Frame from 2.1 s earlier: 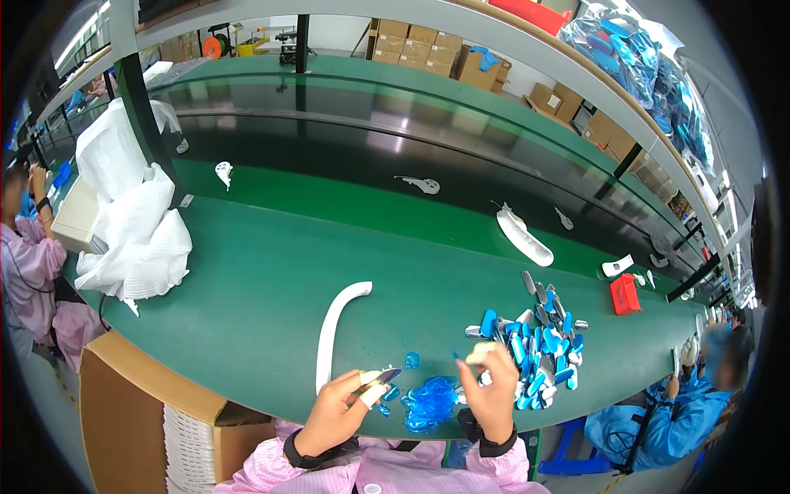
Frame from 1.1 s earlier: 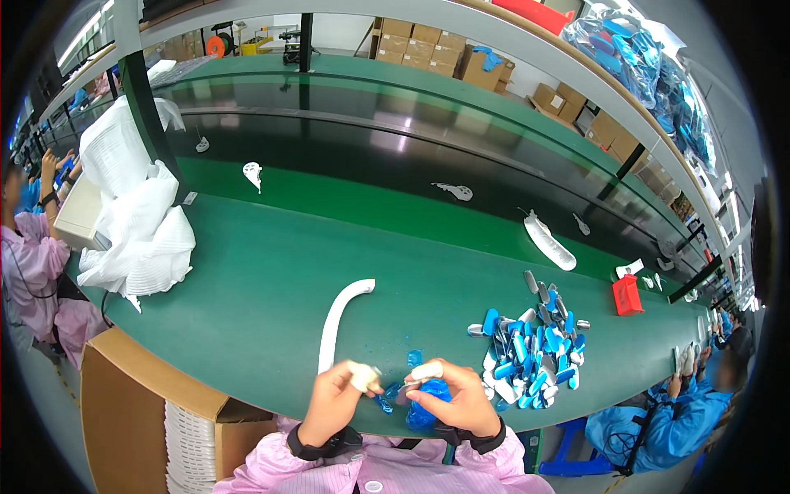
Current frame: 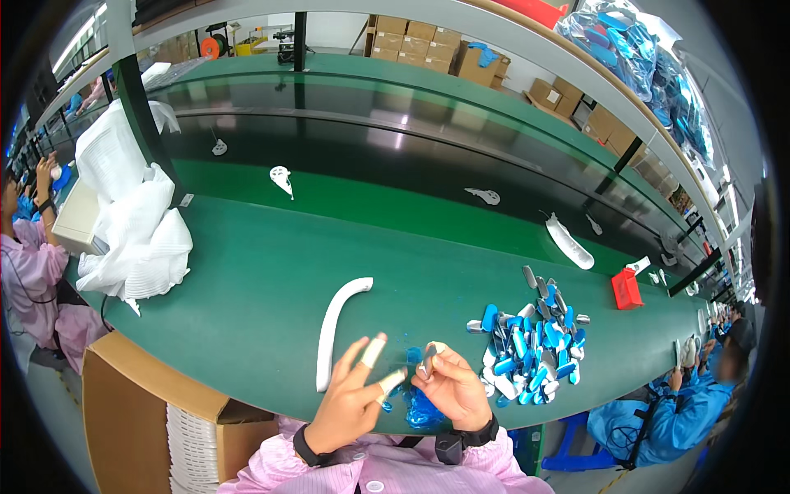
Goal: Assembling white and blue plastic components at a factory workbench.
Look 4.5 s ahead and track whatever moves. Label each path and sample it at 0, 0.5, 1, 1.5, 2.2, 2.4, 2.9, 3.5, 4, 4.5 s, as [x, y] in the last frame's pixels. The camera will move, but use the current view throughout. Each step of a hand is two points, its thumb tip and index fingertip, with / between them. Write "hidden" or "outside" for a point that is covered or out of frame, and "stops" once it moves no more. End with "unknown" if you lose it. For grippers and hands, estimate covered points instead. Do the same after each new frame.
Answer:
gray oval plastic insert: [428, 359] [421, 362] [396, 371] [390, 372] [378, 358] hidden hidden hidden hidden hidden
white curved plastic housing: [330, 322] [365, 328] [398, 351] [391, 358] [399, 353] [413, 315] [558, 282] stops
wad of blue film scraps: [425, 408] [425, 408] [425, 408] [425, 408] [425, 408] [425, 408] [425, 408] [432, 406] [373, 399] [431, 376]
left hand: [383, 393]/[402, 369] [350, 381]/[341, 327] [384, 398]/[375, 347] [381, 394]/[382, 355] [376, 383]/[373, 349] [351, 370]/[342, 332] [300, 365]/[301, 343] [301, 369]/[303, 351] [292, 367]/[294, 348] [288, 367]/[289, 347]
right hand: [439, 358]/[430, 351] [430, 364]/[430, 348] [402, 377]/[410, 355] [393, 377]/[394, 355] [391, 381]/[391, 342] [422, 355]/[413, 331] [430, 403]/[435, 358] [443, 407]/[444, 397] [375, 402]/[381, 391] [445, 361]/[447, 350]

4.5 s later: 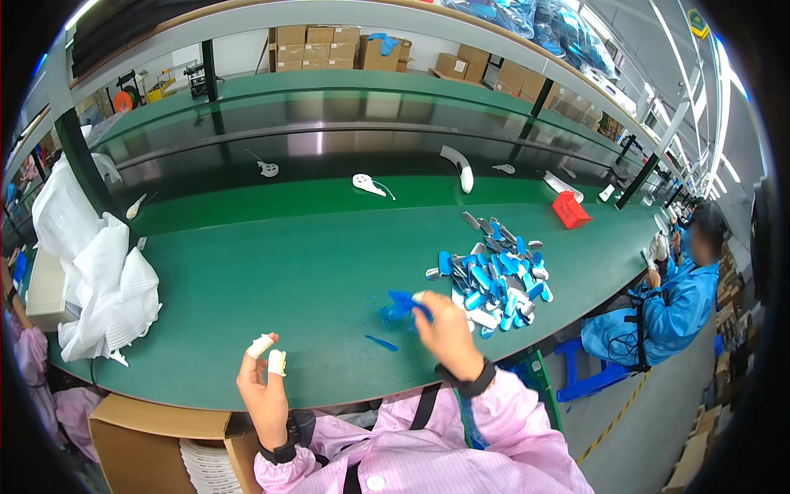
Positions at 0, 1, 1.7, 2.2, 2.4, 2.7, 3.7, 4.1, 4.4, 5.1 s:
wad of blue film scraps: [402, 308] [379, 322] [364, 243] [335, 329] [344, 344] [404, 372] hidden hidden hidden hidden
left hand: [276, 357]/[271, 337] [283, 357]/[280, 338] [280, 358]/[274, 339] [281, 358]/[276, 339] [282, 359]/[278, 339] [285, 359]/[281, 338] [306, 358]/[303, 337] [309, 360]/[307, 338] [314, 360]/[309, 337] [320, 362]/[315, 338]
right hand: [417, 310]/[415, 298] [382, 358]/[390, 322] [383, 247]/[374, 243] [370, 337]/[345, 333] [373, 349]/[347, 347] [429, 381]/[406, 382] [425, 420]/[426, 406] [458, 399]/[457, 394] [499, 382]/[505, 372] [475, 387]/[487, 367]

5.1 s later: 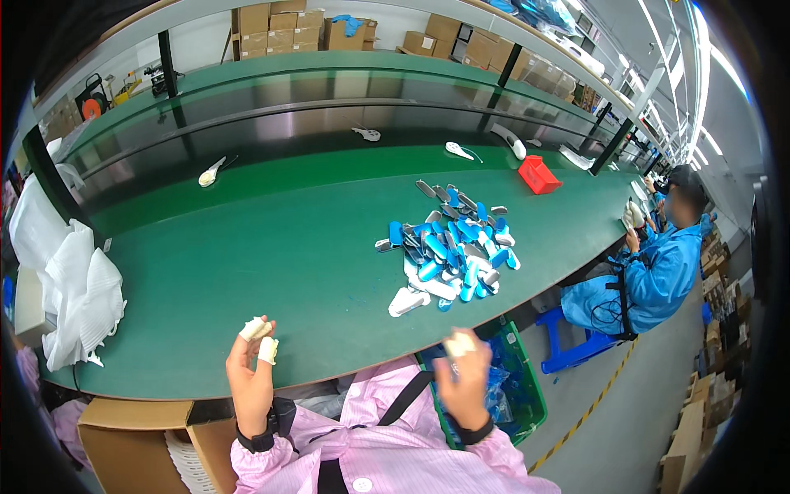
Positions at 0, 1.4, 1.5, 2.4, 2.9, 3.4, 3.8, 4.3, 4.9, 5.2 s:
stack of white curved housings: hidden hidden hidden hidden [208, 451] [199, 444] [209, 450] [112, 462] [274, 330] [271, 325]
left hand: [267, 345]/[260, 320] [482, 380]/[487, 363] [485, 381]/[491, 364] [230, 294]/[223, 247] [188, 455]/[181, 468] [195, 433]/[181, 457] [202, 442]/[189, 456] unknown
right hand: [437, 363]/[448, 341] [501, 378]/[511, 361] [490, 371]/[498, 359] [409, 288]/[404, 263] [288, 372]/[275, 365] [291, 370]/[282, 366] [290, 371]/[280, 367] [287, 375]/[271, 361] [312, 341]/[312, 316] [291, 353]/[298, 325]

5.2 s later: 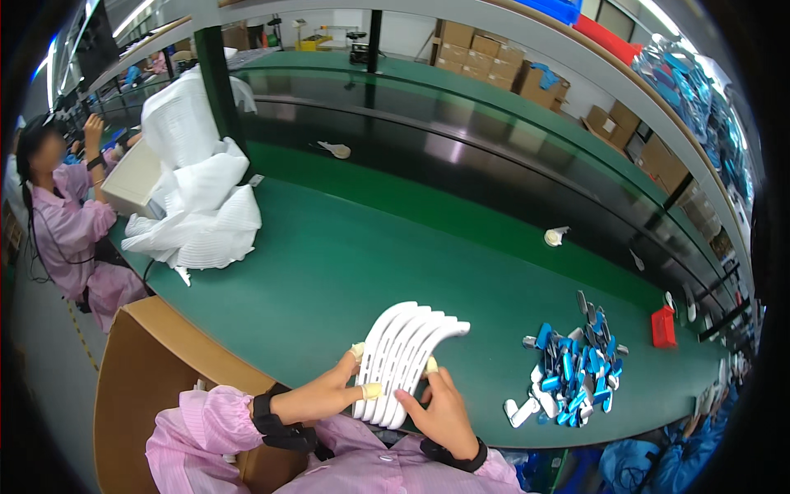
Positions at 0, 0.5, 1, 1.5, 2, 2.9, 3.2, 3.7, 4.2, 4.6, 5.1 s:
stack of white curved housings: [397, 361] [409, 352] [409, 352] [409, 352] [409, 352] [409, 352] [428, 346] [428, 352] stops
stack of white curved housings: hidden hidden [218, 414] [233, 422] [169, 408] [337, 316] [360, 337] [364, 343] stops
stack of white curved housings: hidden hidden hidden hidden hidden hidden hidden [210, 446] [205, 441] [216, 439] [237, 444]
left hand: [380, 386]/[379, 348] [148, 368]/[148, 360] [221, 403]/[195, 415] [232, 411]/[203, 414] [158, 393]/[125, 381] [314, 276]/[286, 248] [346, 348]/[330, 300] [157, 416]/[146, 424] [221, 436]/[193, 444] [229, 436]/[195, 438] [228, 435]/[198, 424]
right hand: [400, 395]/[420, 373] [433, 413]/[438, 386] [456, 396]/[459, 383] [453, 397]/[455, 385] [444, 403]/[446, 391] [440, 402]/[449, 378] [449, 393]/[453, 373] [469, 388]/[471, 373] [477, 388]/[480, 375] [476, 390]/[479, 378] [459, 400]/[460, 384]

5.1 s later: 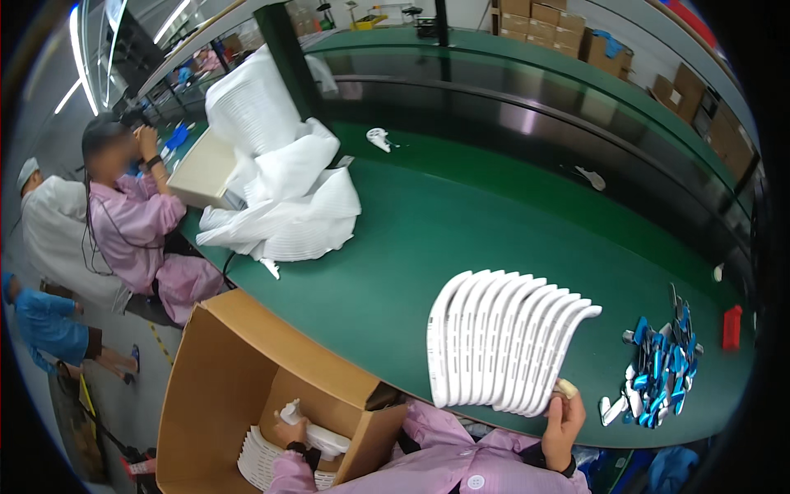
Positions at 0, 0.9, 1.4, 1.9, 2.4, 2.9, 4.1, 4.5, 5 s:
stack of white curved housings: [539, 350] [539, 350] [539, 350] [539, 350] [539, 350] [539, 350] [503, 323] [513, 329] [513, 329]
stack of white curved housings: [470, 335] [470, 335] [470, 335] [470, 335] [470, 335] [470, 335] [450, 316] [454, 327] [454, 327]
stack of white curved housings: [315, 432] [317, 406] [342, 413] [354, 420] [351, 411] [311, 380] [379, 269] [392, 285] [392, 285]
gray oval plastic insert: hidden hidden hidden hidden hidden hidden [609, 412] [600, 407] [611, 388]
white curved plastic housing: hidden hidden hidden hidden hidden hidden [521, 321] [530, 326] [545, 333]
left hand: [306, 421]/[274, 410] [312, 416]/[312, 404] [370, 431]/[355, 409] [350, 427]/[340, 415] [354, 429]/[334, 412] [325, 390]/[294, 368] [396, 252]/[360, 219] [616, 402]/[633, 349] [587, 410]/[591, 380]
right hand: [555, 399]/[558, 381] [563, 395]/[562, 382] [571, 391]/[570, 383] [572, 392]/[571, 384] [570, 392]/[570, 384] [571, 397]/[570, 387] [508, 402]/[534, 368] [597, 411]/[605, 402] [603, 395]/[611, 390]

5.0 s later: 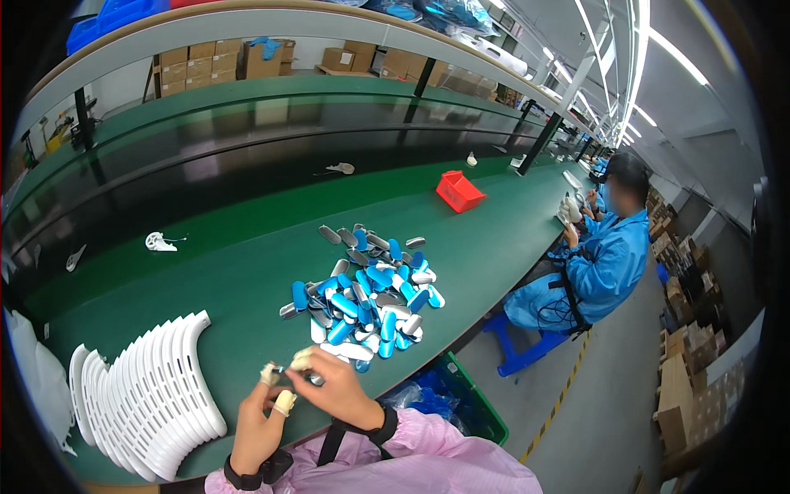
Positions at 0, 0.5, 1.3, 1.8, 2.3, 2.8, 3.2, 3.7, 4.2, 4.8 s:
gray oval plastic insert: [280, 370] [274, 394] [255, 393] [269, 386] [273, 356] [237, 379] [239, 398] [233, 401] stops
white curved plastic housing: [197, 373] [197, 373] [197, 373] [197, 373] [201, 364] [232, 376] [236, 386] stops
small blue protective film: hidden [267, 395] [253, 398] [244, 401] stops
left hand: [289, 398]/[275, 373] [285, 414]/[274, 384] [269, 407]/[230, 365] [264, 411]/[262, 402] [231, 404]/[212, 365] [238, 421]/[197, 362] [251, 433]/[219, 371] [255, 420]/[228, 372] [254, 426]/[230, 376] [250, 421]/[221, 377]
right hand: [292, 376]/[295, 368] [282, 407]/[283, 397] [271, 390]/[263, 376] [285, 361]/[276, 363] [289, 345]/[285, 334] [246, 372]/[239, 362] [247, 391]/[242, 379] [250, 394]/[236, 370] [248, 404]/[230, 387] [244, 393]/[238, 352]

